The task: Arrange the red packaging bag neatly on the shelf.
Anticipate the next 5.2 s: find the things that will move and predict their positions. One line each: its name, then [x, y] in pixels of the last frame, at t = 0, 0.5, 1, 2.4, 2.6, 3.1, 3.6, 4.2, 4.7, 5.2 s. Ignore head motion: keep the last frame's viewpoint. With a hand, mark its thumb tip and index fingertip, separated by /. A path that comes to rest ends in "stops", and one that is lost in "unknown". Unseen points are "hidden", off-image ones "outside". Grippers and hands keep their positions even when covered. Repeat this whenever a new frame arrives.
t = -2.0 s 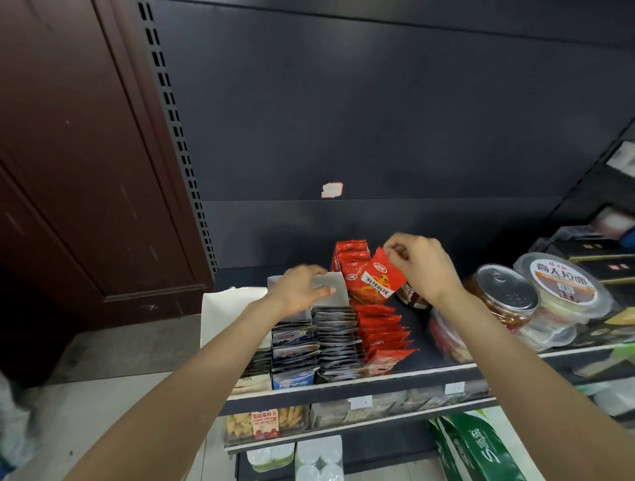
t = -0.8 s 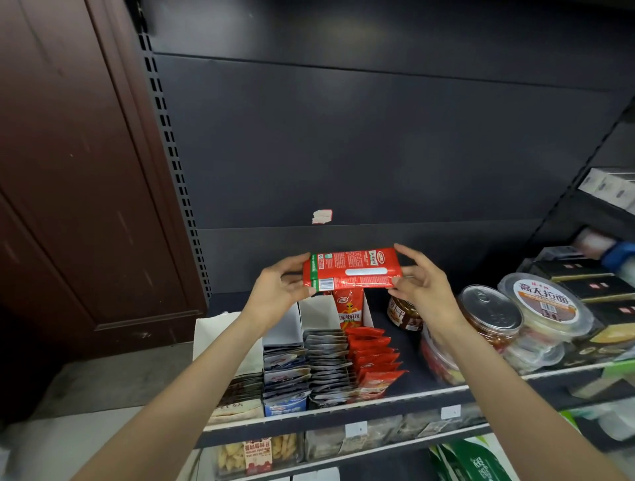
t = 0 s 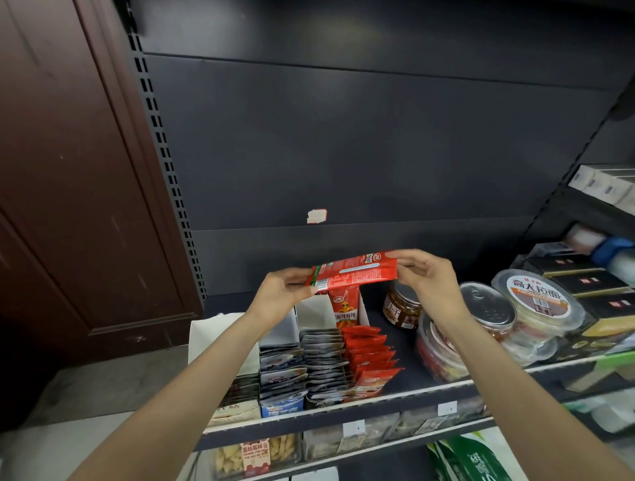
red snack packet: [354, 272] [365, 290] [356, 306] [348, 309] stops
red snack packet: hidden hidden [362, 330] [363, 324] [366, 318] [364, 276] [350, 260] [351, 261] [352, 267] [369, 279]
left hand: [316, 288]/[314, 270] [332, 318]/[314, 285] [328, 328]/[312, 292] [331, 323]/[313, 291] [330, 319]/[313, 292] [333, 277]/[332, 282] [312, 267]/[309, 264] [318, 273]/[303, 233] [313, 274]/[308, 256] [332, 290]/[323, 274]
right hand: [391, 265]/[384, 254] [382, 265]/[380, 265] [363, 291]/[358, 291] [361, 309]/[356, 311] [370, 297]/[363, 299] [387, 247]/[382, 244] [396, 246]/[387, 244] [390, 270]/[394, 238] [402, 265]/[391, 247] [396, 263]/[394, 262]

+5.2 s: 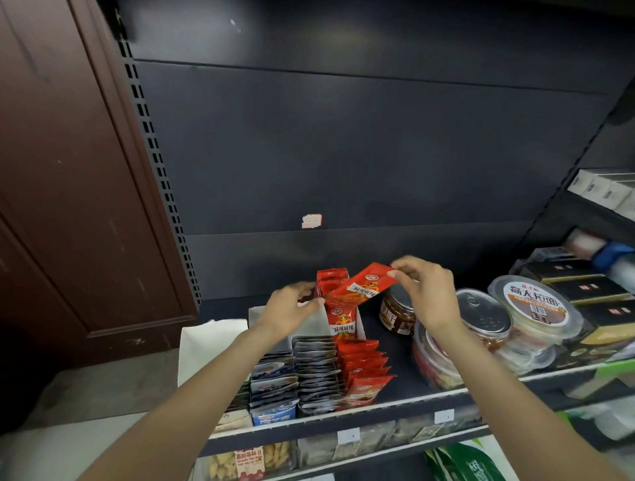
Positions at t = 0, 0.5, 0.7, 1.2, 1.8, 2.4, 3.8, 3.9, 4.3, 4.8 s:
red snack packet: [362, 286] [360, 305] [361, 295] [349, 319] [342, 320] stops
red snack packet: hidden hidden hidden [357, 345] [356, 343] [355, 345] [357, 304] [358, 300] [343, 283] [346, 278]
left hand: [324, 297]/[317, 280] [324, 332]/[310, 298] [324, 333]/[310, 296] [322, 334]/[308, 297] [322, 333]/[307, 298] [326, 339]/[322, 320] [322, 301]/[323, 310] [320, 297]/[322, 312] [302, 291]/[301, 289] [310, 290]/[300, 252]
right hand: [389, 270]/[387, 269] [371, 274]/[365, 269] [370, 271]/[365, 266] [354, 294]/[347, 292] [348, 318]/[342, 313] [355, 340]/[348, 337] [380, 270]/[376, 270] [382, 267]/[379, 267] [391, 272]/[382, 265] [379, 287]/[382, 254]

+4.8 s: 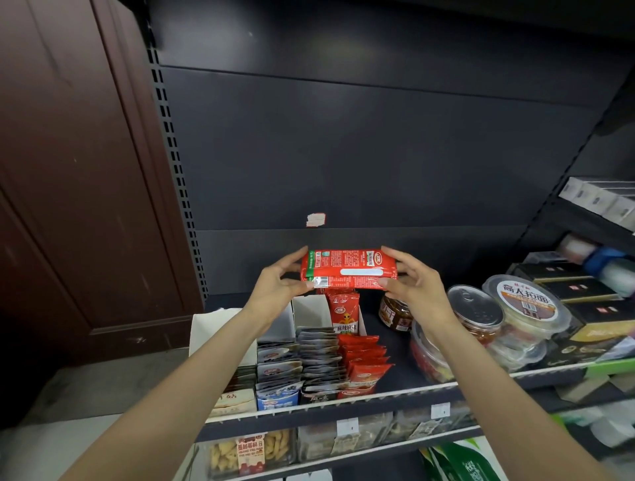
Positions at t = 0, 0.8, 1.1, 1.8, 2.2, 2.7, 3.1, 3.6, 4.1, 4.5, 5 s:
red snack packet: [348, 269] [356, 277] [381, 298] [360, 313] [358, 329] [349, 320] stops
red snack packet: hidden hidden hidden hidden hidden hidden [359, 338] [357, 335] [370, 295] [375, 271] [370, 266]
left hand: [315, 280]/[306, 245] [322, 283]/[321, 275] [334, 319]/[329, 298] [329, 349]/[322, 322] [325, 340]/[318, 325] [319, 329]/[320, 323] [317, 329]/[321, 325] [320, 329]/[323, 326] [340, 291]/[341, 296] [341, 268]/[339, 274] [341, 271]/[334, 243]
right hand: [379, 278]/[382, 247] [391, 261]/[385, 254] [389, 279]/[387, 272] [363, 292]/[357, 284] [355, 317]/[347, 309] [349, 308]/[342, 295] [357, 324]/[351, 313] [358, 325]/[348, 322] [393, 266]/[386, 267] [417, 260]/[410, 255] [409, 278]/[412, 256]

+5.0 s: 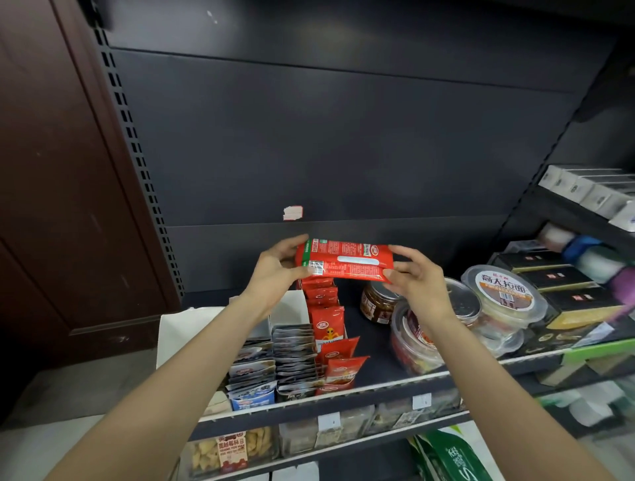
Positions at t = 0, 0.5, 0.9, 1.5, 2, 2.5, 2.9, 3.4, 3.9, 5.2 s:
red snack packet: [344, 260] [352, 252] [357, 261] [362, 269] [375, 269] [353, 275] [336, 301] [325, 313] [324, 322] [324, 322]
red snack packet: [338, 350] [338, 350] [338, 350] [338, 350] [338, 350] [340, 326] [339, 330] [336, 330] [344, 338] [355, 282]
left hand: [314, 266]/[307, 237] [316, 259]/[311, 225] [309, 257]/[310, 257] [313, 267]/[311, 269] [311, 306]/[313, 299] [314, 321]/[327, 326] [304, 330]/[328, 328] [302, 335]/[325, 327] [314, 339]/[332, 333] [307, 275]/[310, 287]
right hand: [384, 271]/[387, 249] [398, 263]/[398, 240] [400, 251]/[397, 252] [405, 256]/[403, 256] [404, 256]/[403, 258] [377, 256]/[374, 258] [342, 276]/[337, 270] [340, 302]/[333, 297] [349, 327]/[342, 327] [408, 275]/[400, 272]

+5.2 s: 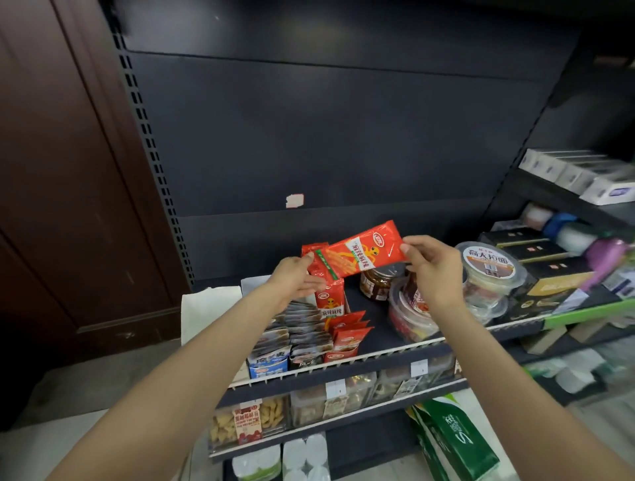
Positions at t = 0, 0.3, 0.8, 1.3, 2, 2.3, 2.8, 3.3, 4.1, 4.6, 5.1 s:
red snack packet: [357, 252] [350, 247] [343, 252] [335, 250] [346, 255] [333, 273] [325, 282] [324, 291] stops
red snack packet: hidden hidden hidden hidden hidden hidden [346, 318] [334, 301] [335, 310] [340, 315] [347, 291]
left hand: [313, 252]/[316, 264] [299, 238]/[313, 257] [302, 256]/[301, 230] [299, 257]/[299, 229] [308, 305]/[300, 284] [305, 310]/[297, 294] [303, 307]/[299, 298] [302, 308]/[298, 298] [305, 311]/[299, 298] [305, 312]/[299, 300] [306, 293]/[305, 284]
right hand: [403, 245]/[396, 243] [399, 245]/[395, 243] [382, 266]/[385, 236] [391, 253]/[381, 232] [366, 242]/[367, 243] [347, 261]/[345, 255] [337, 275]/[331, 272] [343, 302]/[338, 287] [335, 292]/[329, 286] [347, 302]/[343, 300] [364, 265]/[360, 263]

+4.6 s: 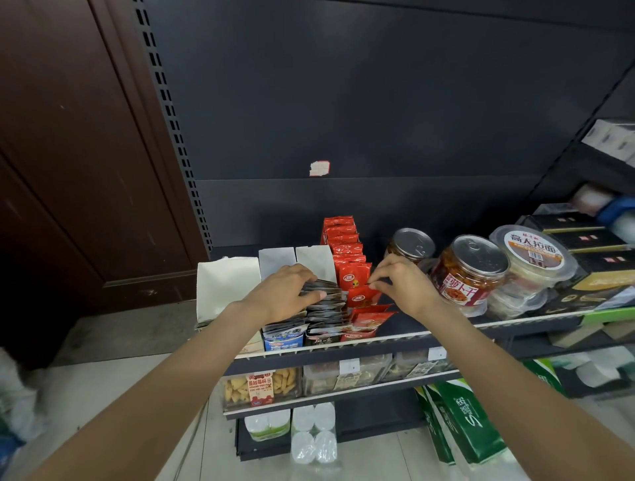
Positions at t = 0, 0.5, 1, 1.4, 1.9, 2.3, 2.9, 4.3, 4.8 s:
red snack packet: [363, 297] [375, 274] [376, 228] [368, 226] [369, 223] [376, 233] [369, 271] [358, 285] [358, 285]
red snack packet: hidden [368, 307] [368, 307] [368, 307] [368, 307] [368, 307] [368, 307] [369, 299] [373, 228]
left hand: [325, 291]/[319, 277] [327, 271]/[327, 260] [331, 224]/[333, 243] [325, 230]/[320, 199] [320, 233]/[321, 195] [321, 232]/[326, 230] [322, 283]/[320, 266] [323, 286]/[320, 272] [324, 229]/[325, 250]
right hand: [370, 283]/[366, 280] [395, 246]/[391, 243] [426, 211]/[422, 203] [413, 234]/[409, 212] [412, 238]/[413, 208] [418, 218]/[419, 213] [382, 247]/[380, 241] [380, 285]/[373, 279] [409, 204]/[404, 203]

